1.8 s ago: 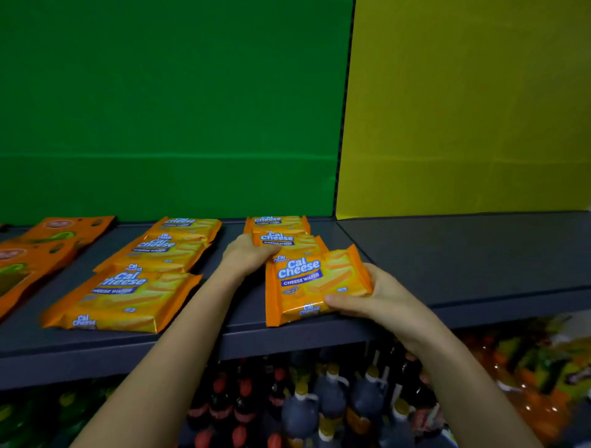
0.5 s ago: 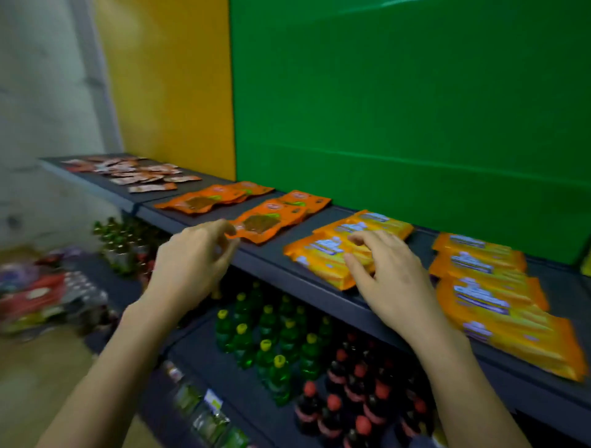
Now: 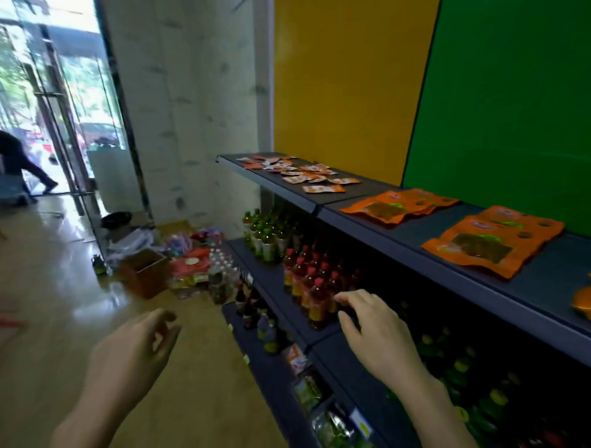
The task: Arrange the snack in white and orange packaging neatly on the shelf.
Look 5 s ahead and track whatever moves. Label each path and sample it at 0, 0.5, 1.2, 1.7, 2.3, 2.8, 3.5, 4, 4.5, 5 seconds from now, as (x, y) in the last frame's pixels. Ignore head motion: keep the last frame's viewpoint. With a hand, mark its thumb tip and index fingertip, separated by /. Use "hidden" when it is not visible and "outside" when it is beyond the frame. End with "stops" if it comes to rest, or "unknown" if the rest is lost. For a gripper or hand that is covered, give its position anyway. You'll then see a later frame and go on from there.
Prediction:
white and orange snack packet: (323, 188) (323, 188) (323, 188) (320, 193) (341, 195) (347, 175) (346, 182) (347, 171) (323, 178) (325, 182)
white and orange snack packet: hidden (297, 178) (297, 178) (297, 178) (299, 176) (297, 172) (301, 174) (289, 159) (312, 164) (313, 164)
left hand: (182, 321)/(179, 314) (131, 287)/(131, 283) (207, 199)/(205, 198) (281, 167)/(280, 171) (299, 177)/(301, 166) (297, 171)/(296, 165) (302, 172)/(301, 172) (294, 160)/(292, 157) (314, 162)/(312, 161) (314, 167)/(311, 160)
right hand: (338, 300)/(331, 284) (257, 273)/(257, 265) (266, 186)/(266, 182) (317, 174)/(337, 177) (328, 188)/(356, 182) (341, 168)/(359, 165) (337, 176)/(359, 181) (338, 165)/(348, 170) (312, 171)/(323, 177) (311, 174)/(326, 177)

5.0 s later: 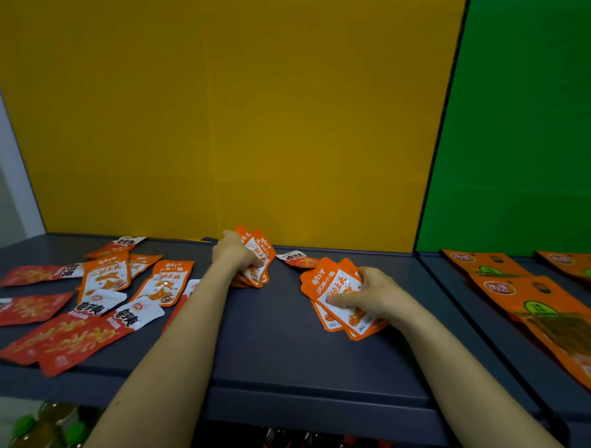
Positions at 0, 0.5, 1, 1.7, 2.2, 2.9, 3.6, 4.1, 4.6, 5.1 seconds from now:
white and orange snack packet: (349, 297) (378, 292) outside hidden hidden hidden hidden outside outside outside
white and orange snack packet: (320, 303) (353, 291) outside hidden hidden hidden outside outside outside outside
white and orange snack packet: (254, 256) (244, 233) (415, 293) outside hidden hidden outside outside outside outside
left hand: (264, 263)/(234, 246) (259, 236)/(256, 238) (434, 298)/(440, 292) unknown
right hand: (323, 297)/(341, 285) (361, 282)/(370, 277) outside unknown

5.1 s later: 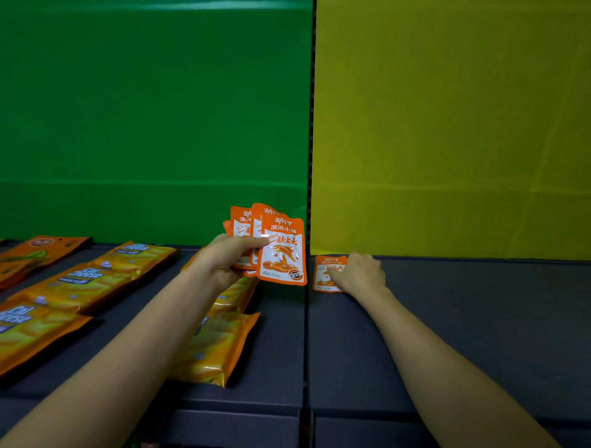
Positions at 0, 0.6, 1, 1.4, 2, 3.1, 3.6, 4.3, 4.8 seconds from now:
white and orange snack packet: (329, 273) (342, 274) stops
white and orange snack packet: (282, 249) (320, 259) (346, 306) stops
white and orange snack packet: (259, 231) (284, 245) (282, 243) (287, 252) (338, 275) (353, 365) stops
white and orange snack packet: (241, 233) (258, 241) (248, 239) (253, 246) (277, 265) (304, 262) (400, 261) (405, 272) (418, 276)
white and orange snack packet: hidden hidden hidden hidden hidden hidden (365, 257) (348, 253) (377, 265)
left hand: (270, 245)/(269, 241) (286, 253)/(288, 248) (278, 248)/(278, 245) (283, 259)/(283, 255) (285, 254)/(292, 262) (312, 252)/(317, 262) (382, 247)/(395, 254) (341, 247)/(348, 253) (373, 257)/(378, 264)
right hand: (329, 267)/(351, 263) (323, 231)/(330, 256) (340, 280)/(353, 300) (340, 287)/(366, 301) (335, 258)/(334, 263) (368, 276)/(363, 298) (398, 244)/(414, 262) (406, 261)/(416, 265) (420, 230)/(419, 257)

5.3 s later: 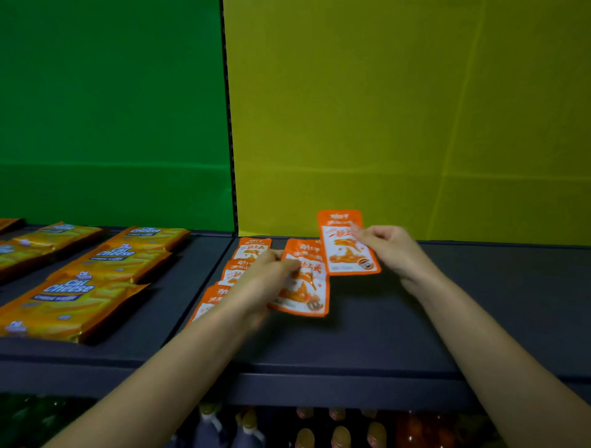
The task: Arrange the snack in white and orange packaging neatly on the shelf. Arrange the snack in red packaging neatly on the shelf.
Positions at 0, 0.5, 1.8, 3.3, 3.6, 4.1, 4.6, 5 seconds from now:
white and orange snack packet: (347, 243) (347, 258) (317, 281) hidden hidden hidden hidden hidden
white and orange snack packet: (303, 279) (329, 323) (336, 324) hidden hidden hidden hidden hidden
left hand: (299, 260)/(302, 260) (320, 290)/(303, 276) (224, 273)/(214, 274) unknown
right hand: (348, 226)/(351, 245) (350, 242)/(348, 261) (296, 243)/(297, 247) outside outside outside outside outside

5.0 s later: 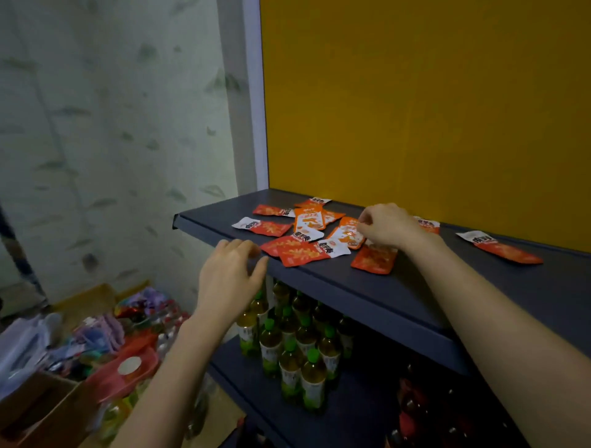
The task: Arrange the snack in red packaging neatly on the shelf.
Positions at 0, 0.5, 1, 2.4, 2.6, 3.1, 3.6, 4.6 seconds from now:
white and orange snack packet: (347, 233) (350, 234) (356, 233) (348, 183) (312, 169) (277, 189) outside hidden
white and orange snack packet: (309, 219) (308, 214) (321, 215) (323, 183) (284, 170) (253, 185) (516, 298) hidden
left hand: (265, 253)/(259, 252) (313, 212)/(286, 220) (332, 215)/(308, 216) (348, 176)/(350, 178) (310, 165)/(309, 167) (280, 181)/(282, 180) outside unknown
right hand: (356, 222)/(362, 224) (333, 222)/(361, 227) (339, 223)/(363, 225) (346, 170)/(356, 170) (323, 160)/(326, 166) (345, 198)/(339, 199) outside unknown

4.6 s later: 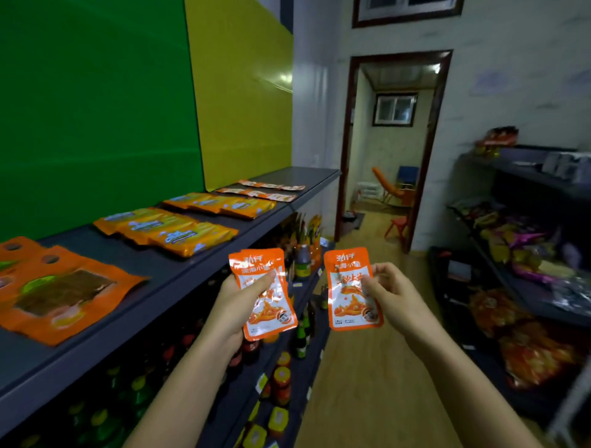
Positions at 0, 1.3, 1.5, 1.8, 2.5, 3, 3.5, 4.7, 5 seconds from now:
white and orange snack packet: (352, 288) (334, 180) (317, 169) (296, 169) (272, 174) (272, 173) (303, 157) stops
white and orange snack packet: (263, 293) (306, 175) (293, 166) (281, 164) (281, 168) (286, 169) (295, 172) (278, 178) (279, 180)
white and orange snack packet: hidden hidden (291, 161) (276, 161) hidden hidden hidden (290, 191) (290, 192)
left hand: (275, 273)/(276, 274) (309, 168)/(307, 168) (296, 159)/(296, 159) (281, 158)/(283, 158) (281, 162)/(279, 162) (285, 163)/(283, 163) (295, 164)/(293, 165) (298, 174)/(294, 182) (296, 173)/(292, 179)
right hand: (362, 272)/(363, 273) (334, 174)/(333, 175) (317, 164)/(315, 164) (294, 164)/(291, 165) (266, 172)/(266, 177) (267, 172)/(267, 173) (293, 165)/(295, 173) (275, 172)/(284, 176) (276, 174)/(282, 177)

